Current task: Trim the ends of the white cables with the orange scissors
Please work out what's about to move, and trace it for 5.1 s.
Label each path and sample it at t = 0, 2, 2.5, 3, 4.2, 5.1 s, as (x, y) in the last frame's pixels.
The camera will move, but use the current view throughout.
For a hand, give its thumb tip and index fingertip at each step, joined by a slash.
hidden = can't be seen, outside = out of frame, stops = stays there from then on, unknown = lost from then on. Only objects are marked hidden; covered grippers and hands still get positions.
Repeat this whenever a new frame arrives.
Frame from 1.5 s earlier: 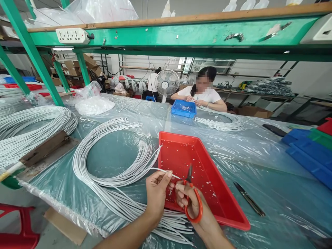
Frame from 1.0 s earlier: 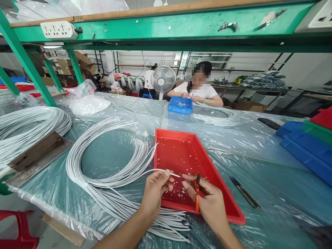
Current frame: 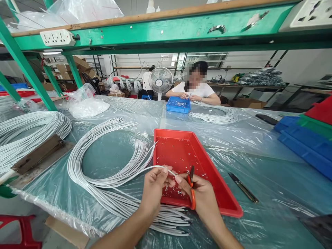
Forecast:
orange-handled scissors: (191, 187) hidden hidden (176, 203) (190, 194) (188, 194)
white cable: (157, 167) (153, 158) (155, 158) (155, 159) (156, 172) (158, 180)
left hand: (168, 167)/(172, 169) (161, 164)/(164, 174) (164, 166)/(165, 175) (164, 167)/(167, 176) (170, 177)/(176, 180) (173, 182)/(179, 181)

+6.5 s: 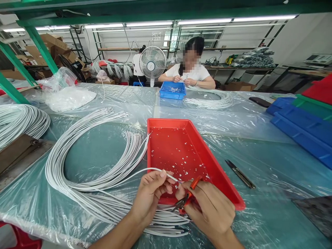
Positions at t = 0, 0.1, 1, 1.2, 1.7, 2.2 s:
orange-handled scissors: (189, 195) (192, 191) (198, 203) (205, 205) (202, 221) (206, 225)
white cable: (157, 169) (157, 169) (152, 190) (153, 191) (154, 185) (156, 185)
left hand: (166, 171)/(174, 176) (166, 171)/(173, 175) (171, 188)/(174, 196) (173, 197)/(172, 182) (161, 185)/(169, 186) (163, 186)/(172, 192)
right hand: (184, 188)/(182, 188) (191, 183)/(185, 178) (179, 196)/(174, 196) (178, 190)/(183, 193) (177, 210)/(180, 201) (183, 208)/(183, 204)

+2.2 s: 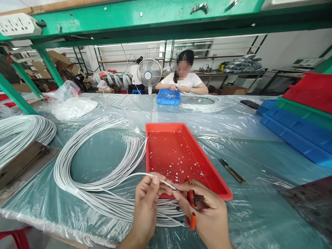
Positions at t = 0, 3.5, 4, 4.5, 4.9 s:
orange-handled scissors: (192, 204) hidden hidden (183, 213) (175, 213)
white cable: (153, 176) (140, 167) (141, 167) (142, 169) (143, 177)
left hand: (158, 177)/(165, 180) (150, 176)/(157, 193) (150, 176)/(158, 193) (153, 177)/(160, 190) (156, 186)/(163, 194)

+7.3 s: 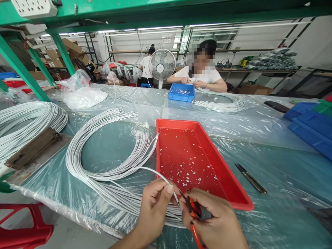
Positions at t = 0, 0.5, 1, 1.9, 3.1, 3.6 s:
orange-handled scissors: (193, 212) (196, 207) (194, 210) (193, 211) (209, 193) (208, 186)
left hand: (173, 184)/(185, 195) (171, 179)/(178, 188) (173, 181)/(179, 187) (173, 181)/(179, 187) (180, 225)/(184, 245) (155, 153)/(153, 148)
right hand: (190, 208)/(192, 223) (186, 197)/(196, 206) (183, 201)/(201, 218) (181, 202)/(200, 219) (196, 184)/(221, 198) (195, 177)/(218, 190)

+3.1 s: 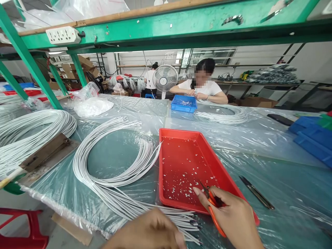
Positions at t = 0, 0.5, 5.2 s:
orange-handled scissors: (212, 203) (210, 195) (205, 223)
white cable: hidden (155, 150) (160, 174)
left hand: (183, 232)/outside (159, 161)/(156, 156) (169, 185)/(172, 192)
right hand: (199, 192)/(223, 208) (197, 186)/(220, 200) (185, 212)/(192, 227)

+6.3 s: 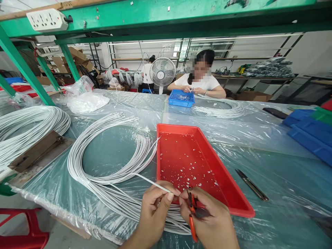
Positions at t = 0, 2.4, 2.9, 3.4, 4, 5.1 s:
orange-handled scissors: (191, 212) hidden hidden (204, 221) (192, 214) (214, 191)
white cable: (154, 183) (159, 171) (159, 171) (159, 173) (156, 182) (167, 167)
left hand: (172, 192)/(182, 194) (173, 180)/(170, 193) (171, 179)/(170, 192) (173, 181)/(173, 194) (175, 193)/(179, 200) (179, 168)/(185, 168)

